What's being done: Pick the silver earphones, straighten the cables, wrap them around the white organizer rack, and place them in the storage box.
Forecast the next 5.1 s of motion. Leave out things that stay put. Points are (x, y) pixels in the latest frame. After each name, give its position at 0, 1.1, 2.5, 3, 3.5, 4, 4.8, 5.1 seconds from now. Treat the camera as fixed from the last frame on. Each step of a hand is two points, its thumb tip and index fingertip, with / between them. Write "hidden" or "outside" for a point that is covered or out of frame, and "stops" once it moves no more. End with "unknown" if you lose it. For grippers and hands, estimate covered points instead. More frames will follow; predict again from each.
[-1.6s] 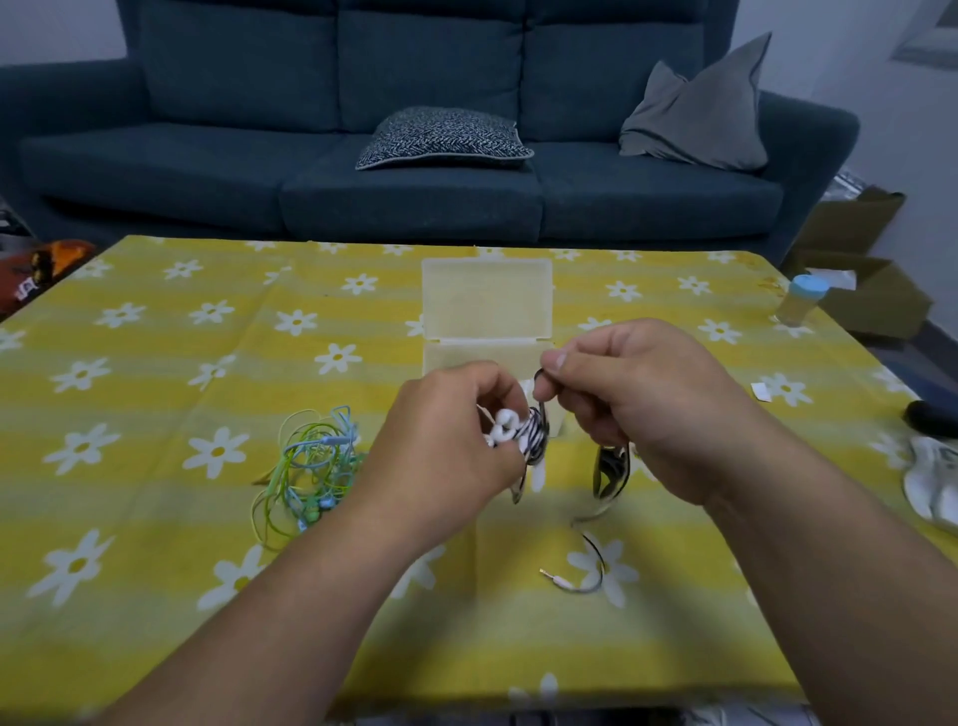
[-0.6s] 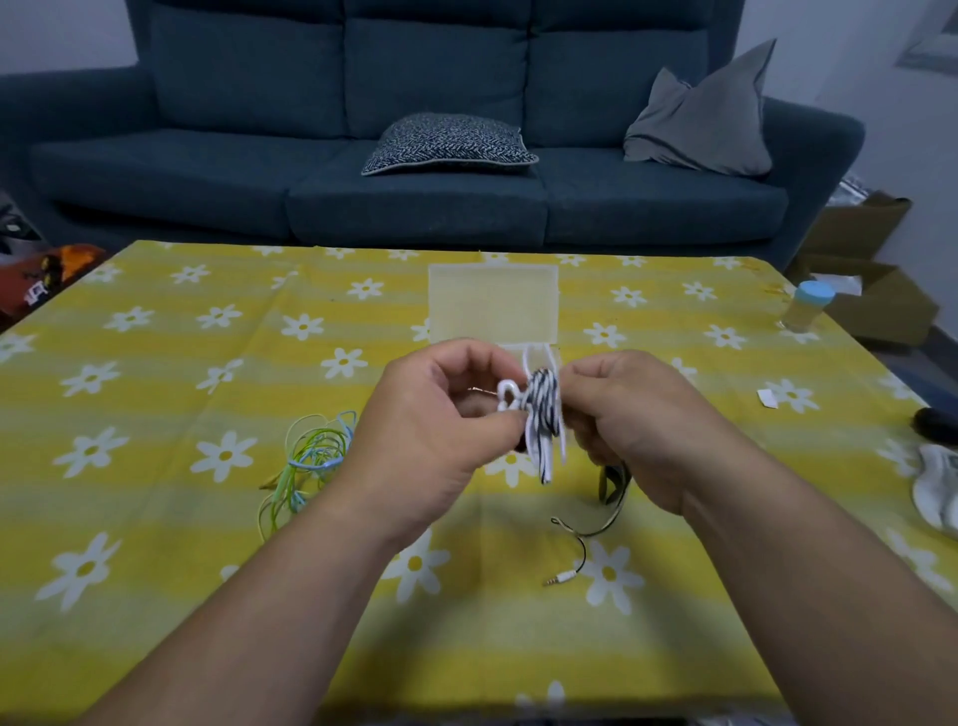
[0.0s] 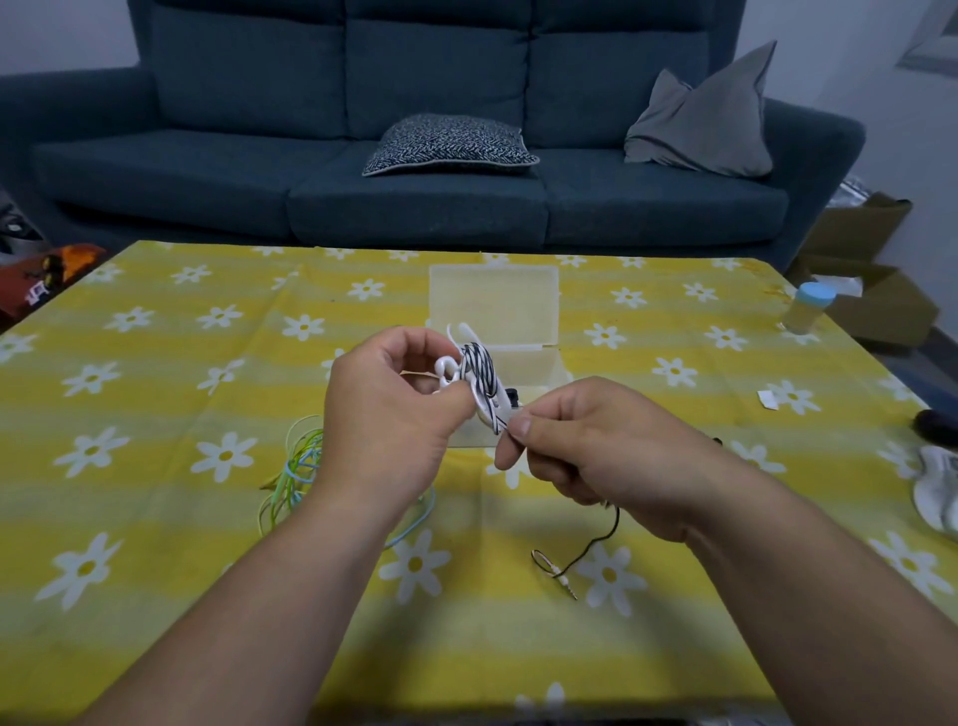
silver earphones wound on white organizer: (477, 379) (523, 429) (490, 385) (482, 389) (516, 419) (547, 444) (474, 377) (490, 405)
left hand: (469, 385)/(467, 356) (506, 441)/(521, 420) (478, 398)/(483, 368) (468, 398)/(475, 373) (516, 429)/(523, 413) (523, 451)/(551, 427) (460, 389)/(460, 360) (481, 419)/(492, 403)
right hand: (513, 426)/(508, 474) (550, 374)/(552, 410) (520, 435)/(516, 479) (519, 461)/(515, 504) (528, 408)/(536, 456) (556, 372)/(591, 404) (509, 430)/(492, 459) (509, 427)/(510, 451)

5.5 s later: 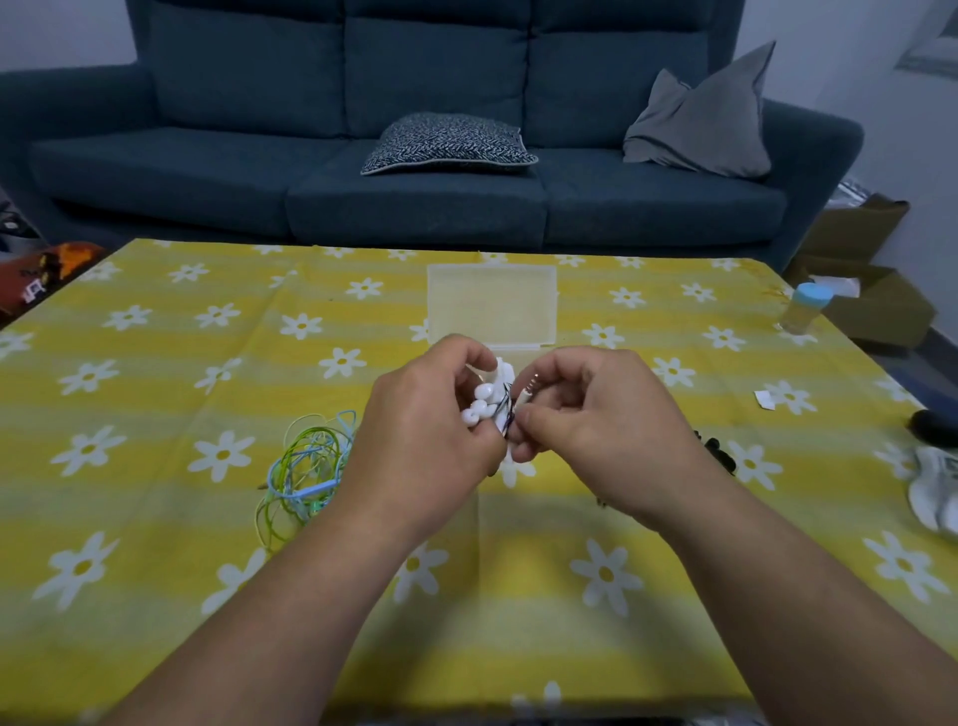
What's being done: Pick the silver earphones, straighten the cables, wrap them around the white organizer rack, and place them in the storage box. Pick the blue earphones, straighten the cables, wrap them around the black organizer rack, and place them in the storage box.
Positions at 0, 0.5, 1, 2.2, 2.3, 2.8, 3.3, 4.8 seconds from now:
silver earphones wound on white organizer: (495, 400) (512, 395) (534, 397) (518, 409) (518, 412) (520, 427) (505, 461) hidden
left hand: (494, 418)/(505, 374) (504, 410)/(522, 367) (517, 395)/(521, 387) (506, 406)/(500, 397) (504, 400)/(501, 400) (502, 409)/(510, 416) (491, 440)/(504, 449) (393, 341)/(398, 326)
right hand: (529, 414)/(516, 406) (500, 414)/(522, 364) (510, 422)/(532, 378) (526, 400)/(507, 352) (528, 399)/(511, 350) (530, 406)/(515, 360) (513, 446)/(489, 415) (536, 391)/(529, 390)

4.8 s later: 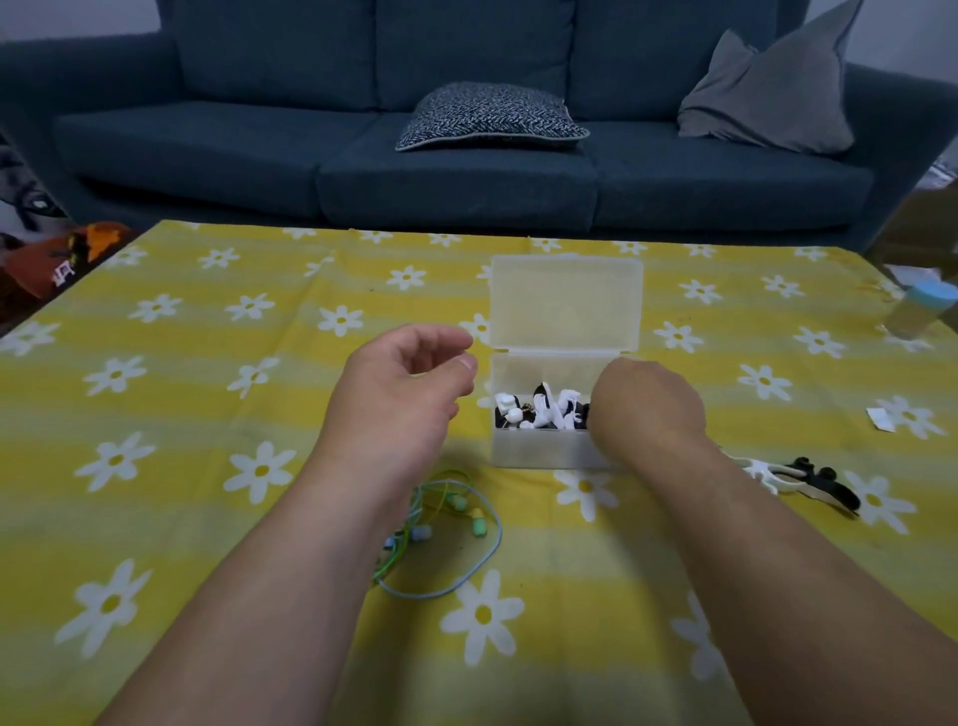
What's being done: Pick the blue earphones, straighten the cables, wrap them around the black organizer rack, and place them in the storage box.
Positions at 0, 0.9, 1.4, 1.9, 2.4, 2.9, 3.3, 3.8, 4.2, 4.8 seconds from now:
light blue earphones: (434, 542) (401, 541) (402, 505) (641, 553) (703, 465) (650, 651) (652, 567) (756, 607) (628, 680) (635, 641)
tangled green and yellow earphones: (422, 521) (376, 532) (371, 505) (511, 698) (468, 570) (531, 629) (518, 586) (463, 664) (452, 666) (505, 712)
left hand: (471, 355)/(477, 337) (398, 465)/(373, 457) (332, 426)/(325, 452) (528, 507)/(559, 406) (470, 440)/(463, 478) (555, 361)/(529, 451) (560, 466)/(519, 489) (547, 545)/(533, 503) (480, 567)/(499, 567) (608, 551)/(577, 518)
right hand: (623, 409)/(614, 407) (510, 403)/(501, 424) (558, 391)/(563, 410) (680, 372)/(679, 402) outside (653, 513)/(649, 427) (724, 316)/(743, 382) (848, 318)/(937, 374) (627, 551)/(658, 566) (569, 521)/(544, 510)

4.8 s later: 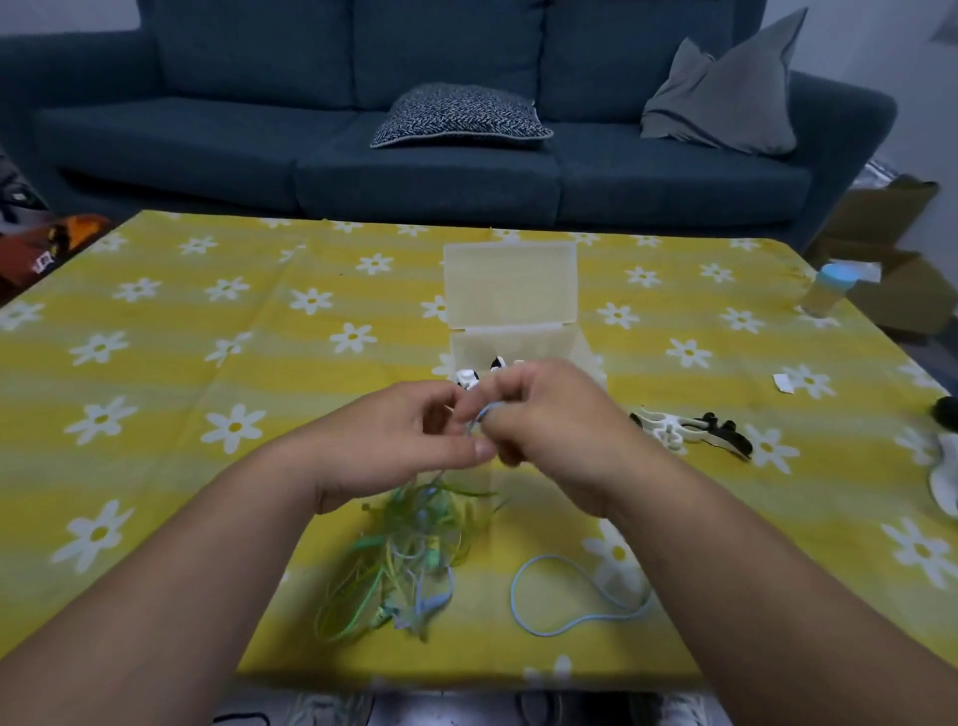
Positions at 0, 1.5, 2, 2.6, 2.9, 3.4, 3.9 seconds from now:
light blue earphones: (501, 501) (579, 454) (520, 492) (525, 470) (535, 454) (506, 443) (504, 448)
tangled green and yellow earphones: (401, 548) (405, 470) (412, 472) (420, 425) (430, 386) (425, 435) (438, 437)
left hand: (501, 455)/(488, 441) (434, 395)/(426, 413) (470, 387)/(462, 400) (361, 329)/(369, 350) (330, 309)/(282, 331) (443, 376)/(399, 363) (483, 419)/(475, 406)
right hand: (476, 438)/(457, 429) (653, 356)/(636, 359) (463, 402)/(465, 421) (551, 357)/(543, 366) (552, 333)/(547, 374) (476, 334)/(439, 360) (470, 329)/(424, 351)

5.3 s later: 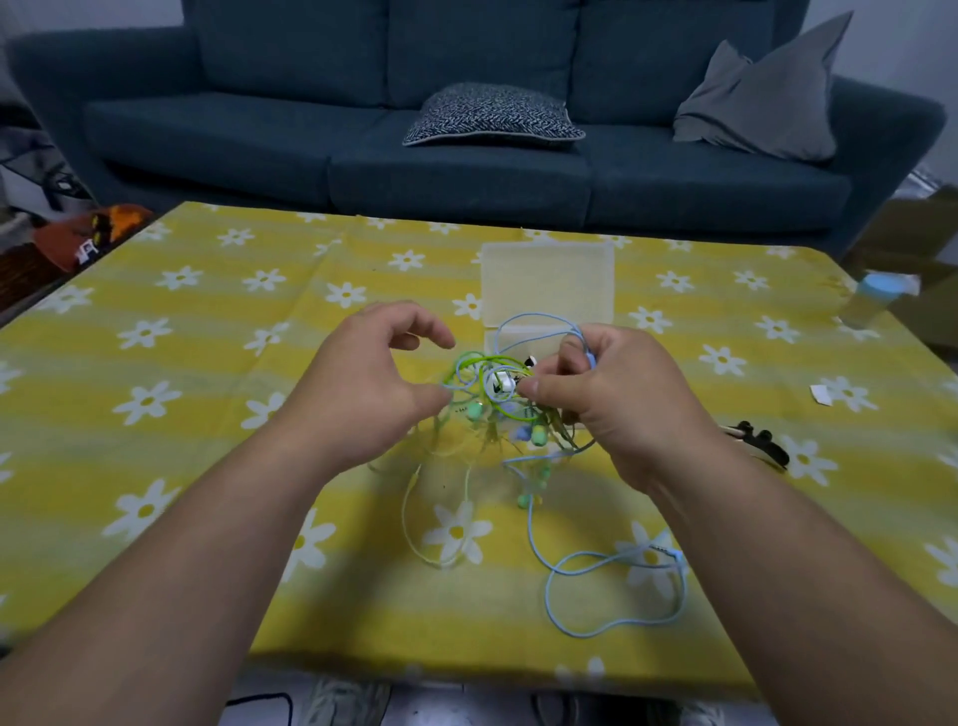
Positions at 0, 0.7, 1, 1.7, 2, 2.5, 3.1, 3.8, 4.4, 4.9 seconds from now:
tangled green and yellow earphones: (491, 409) (490, 401) (493, 402) (486, 400) (500, 400) (499, 396) (502, 393) (506, 398) (520, 410) (513, 418)
left hand: (459, 391)/(453, 354) (441, 317)/(453, 330) (459, 306)/(451, 356) (468, 335)/(434, 349) (479, 328)/(468, 348) (455, 358)/(460, 339) (453, 371)/(491, 350) (483, 355)/(487, 381) (489, 371)/(504, 385) (481, 358)/(491, 376)
right hand: (518, 390)/(582, 374) (520, 386)/(587, 373) (506, 380)/(580, 373) (524, 401)/(571, 380) (515, 381)/(576, 368) (522, 373)/(569, 369) (523, 358)/(577, 362) (521, 381)/(577, 372) (526, 397)/(570, 376) (517, 388)/(565, 380)

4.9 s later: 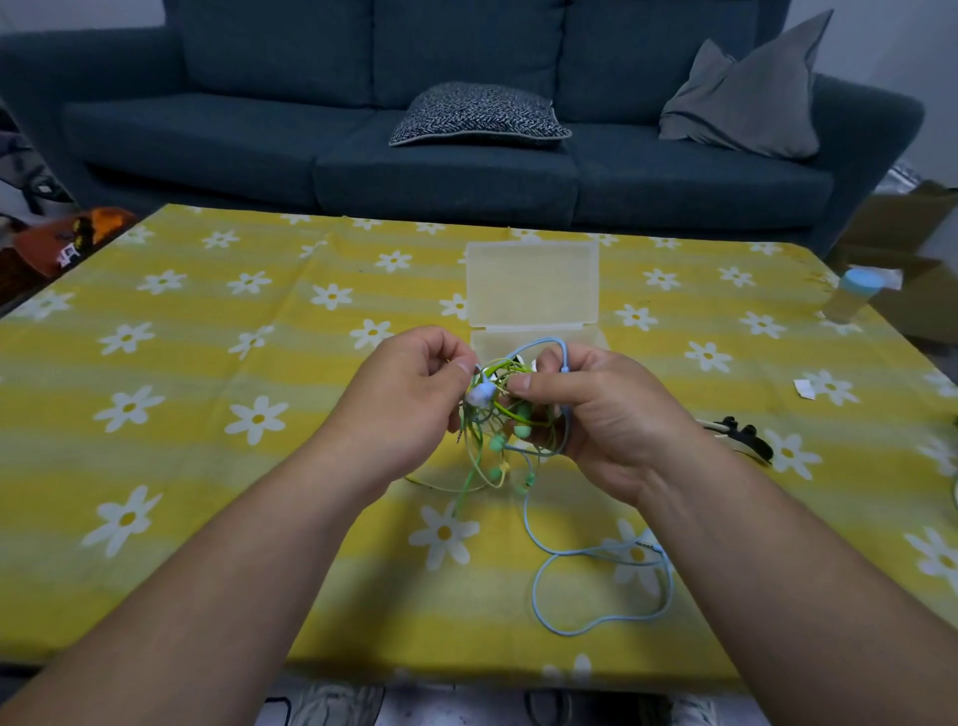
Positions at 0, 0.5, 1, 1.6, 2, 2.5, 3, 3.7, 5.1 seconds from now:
light blue earphones: (537, 452) (536, 453) (546, 455) (550, 441) (554, 435) (559, 434) (559, 434) (571, 430) (553, 448)
tangled green and yellow earphones: (495, 418) (485, 419) (486, 426) (499, 397) (480, 401) (449, 368) (428, 375) (466, 412) (456, 366)
left hand: (463, 358)/(473, 376) (455, 347)/(456, 368) (437, 335)/(440, 357) (472, 372)/(467, 364) (448, 382)/(453, 378) (407, 362)/(379, 352) (346, 331)/(360, 334) (338, 431)/(409, 425) (413, 379)/(430, 363)
right hand: (499, 388)/(546, 379) (495, 378)/(502, 377) (486, 396)/(487, 398) (543, 331)/(523, 363) (555, 331)/(532, 362) (602, 315)/(580, 331) (610, 305)/(636, 337) (601, 285)/(605, 335) (555, 473)/(530, 435)

